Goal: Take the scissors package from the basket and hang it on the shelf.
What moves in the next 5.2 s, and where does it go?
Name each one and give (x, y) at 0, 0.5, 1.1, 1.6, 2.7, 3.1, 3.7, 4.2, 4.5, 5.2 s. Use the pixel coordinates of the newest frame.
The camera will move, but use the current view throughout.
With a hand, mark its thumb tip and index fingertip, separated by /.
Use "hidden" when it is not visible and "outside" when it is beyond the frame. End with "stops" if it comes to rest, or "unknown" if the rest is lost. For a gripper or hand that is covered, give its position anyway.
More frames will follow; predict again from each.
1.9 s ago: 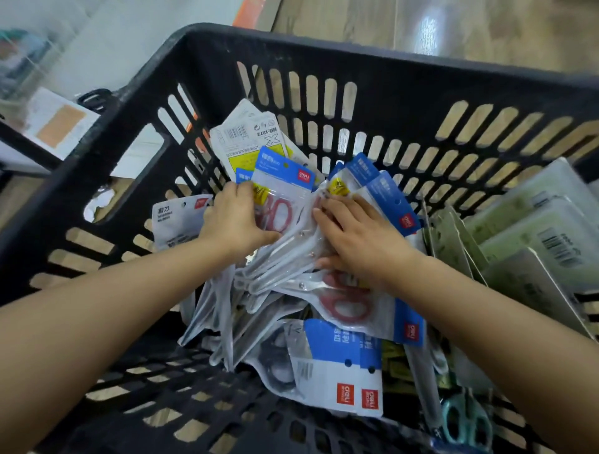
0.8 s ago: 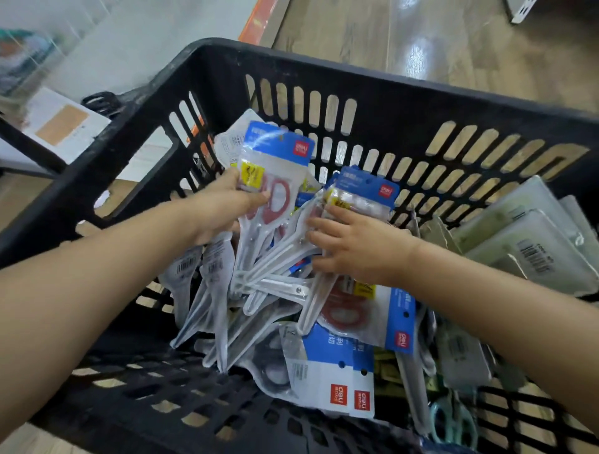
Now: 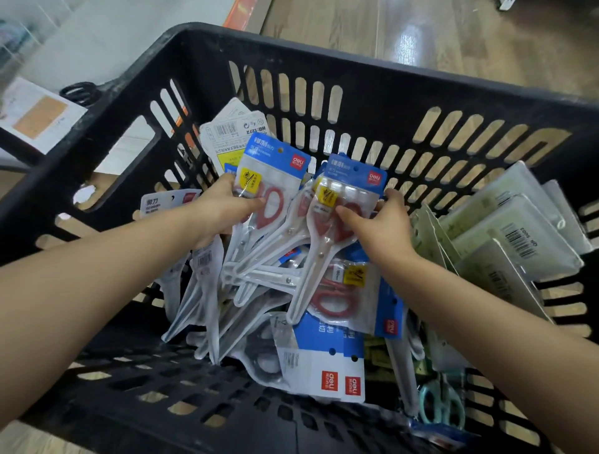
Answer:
red scissors package with blue header: (262, 199) (263, 199) (248, 190) hidden hidden hidden hidden hidden hidden hidden
red scissors package with blue header: (335, 223) (314, 229) (311, 211) hidden hidden hidden hidden hidden hidden hidden
left hand: (266, 196)/(258, 186) (266, 193)/(258, 187) (250, 183)/(247, 183) unknown
right hand: (338, 204)/(369, 191) (319, 203)/(340, 208) (317, 196)/(314, 197) unknown

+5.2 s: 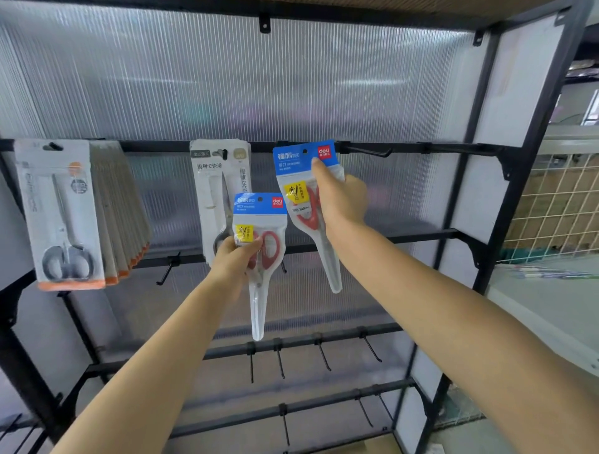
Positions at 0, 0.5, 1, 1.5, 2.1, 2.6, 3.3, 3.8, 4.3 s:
red scissors package with blue header: (259, 249) (259, 249) (259, 250) (257, 251) (254, 253) (252, 253) (266, 246) (286, 235) (306, 215)
red scissors package with blue header: (312, 204) (305, 203) (306, 199) (300, 192) (298, 198) (293, 196) (287, 179) (283, 162) (283, 162)
left hand: (261, 238)/(256, 236) (261, 236)/(256, 234) (261, 239)/(256, 236) (258, 240)/(253, 238) (255, 242)/(248, 240) (253, 243)/(251, 241) (267, 238)/(259, 232) (287, 228)/(279, 220) (296, 228)/(296, 229)
right hand: (316, 157)/(314, 181) (311, 157)/(310, 178) (309, 145)/(311, 172) (306, 151)/(306, 165) (305, 161)/(305, 175) (296, 156)/(297, 173) (297, 158)/(307, 150) (304, 190)/(308, 185) (317, 148)/(318, 152)

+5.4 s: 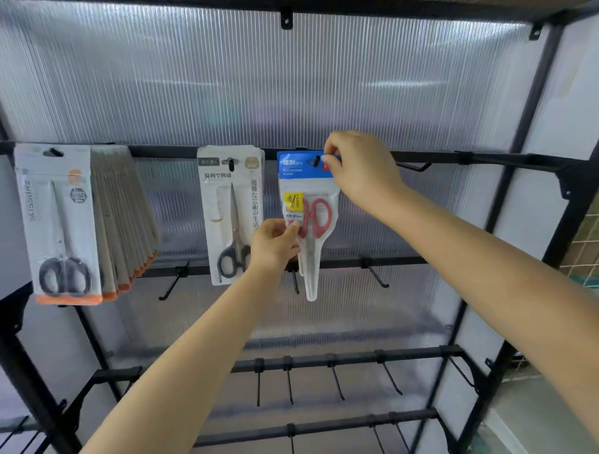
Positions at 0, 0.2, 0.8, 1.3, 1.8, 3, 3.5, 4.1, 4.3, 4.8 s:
red scissors package with blue header: (310, 213) (307, 208) (303, 199) stops
left hand: (296, 221)/(294, 224) (295, 216)/(293, 220) (293, 207)/(291, 212) (290, 208)/(279, 213) (301, 248)/(289, 231) outside outside outside outside outside
right hand: (325, 153)/(328, 155) (325, 152)/(327, 153) (335, 165)/(325, 153) (327, 189)/(325, 147) (346, 250)/(356, 210) outside outside outside outside outside

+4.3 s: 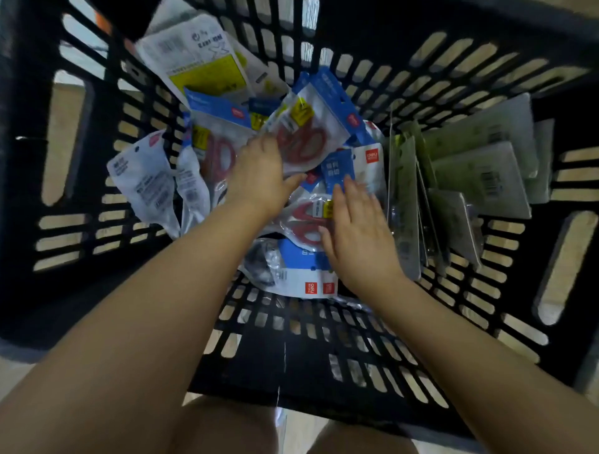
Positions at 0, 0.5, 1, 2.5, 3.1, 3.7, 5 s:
red scissors package with blue header: (304, 138) (303, 134) (263, 120) (177, 61) hidden hidden hidden
red scissors package with blue header: (310, 220) (311, 217) (302, 186) (334, 146) hidden hidden hidden
left hand: (301, 172)/(271, 143) (290, 160)/(269, 129) (258, 151)/(244, 146) (224, 131)/(229, 131) unknown
right hand: (326, 234)/(343, 191) (319, 266)/(328, 199) (323, 195)/(291, 165) (349, 133)/(330, 129) unknown

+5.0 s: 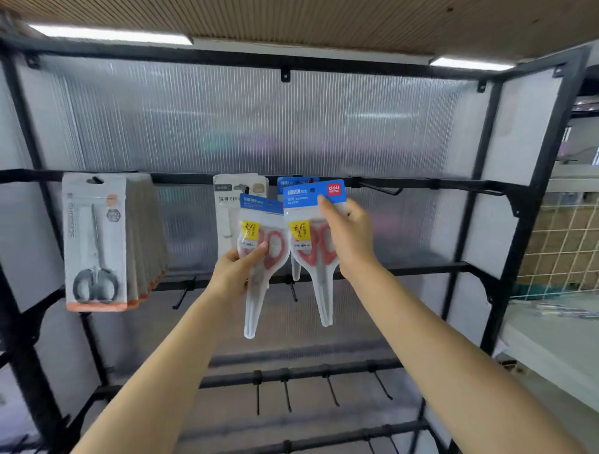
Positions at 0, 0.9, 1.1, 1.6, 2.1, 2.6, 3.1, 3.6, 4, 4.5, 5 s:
red scissors package with blue header: (261, 251) (258, 258) (262, 261) (266, 264) (295, 267) (322, 248) (317, 238) (311, 232) (303, 221) stops
red scissors package with blue header: (315, 241) (320, 235) (320, 225) (311, 215) (318, 190) (318, 190) (318, 190) (318, 190) hidden hidden hidden
left hand: (267, 245)/(268, 249) (262, 253)/(261, 255) (266, 259)/(265, 260) (269, 260)/(267, 260) (299, 265)/(297, 264) (309, 272)/(310, 270) (305, 255)/(301, 257) (297, 241)/(296, 249) (293, 227)/(293, 237) (290, 227)/(292, 233) (312, 249)/(296, 249)
right hand: (321, 199)/(318, 207) (313, 193)/(312, 204) (311, 190)/(315, 206) (305, 190)/(306, 202) (311, 206)/(311, 211) (328, 195)/(327, 198) (326, 182)/(325, 185) (318, 183)/(319, 185) (314, 181)/(314, 184) (317, 186)/(313, 177) (336, 232)/(338, 209)

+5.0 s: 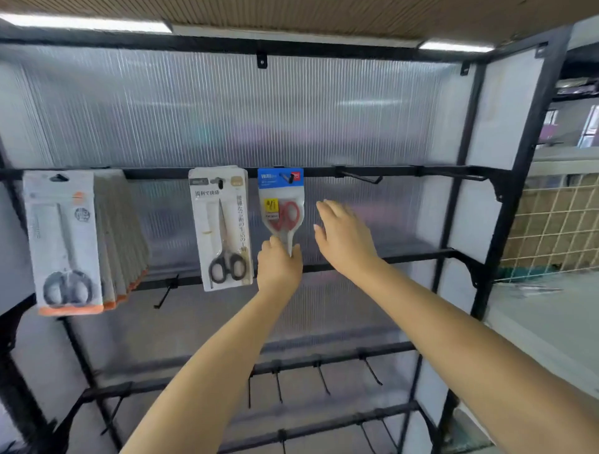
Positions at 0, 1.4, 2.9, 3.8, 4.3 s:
left hand: (294, 242)/(279, 243) outside outside outside outside
right hand: (318, 224)/(320, 200) outside outside outside outside

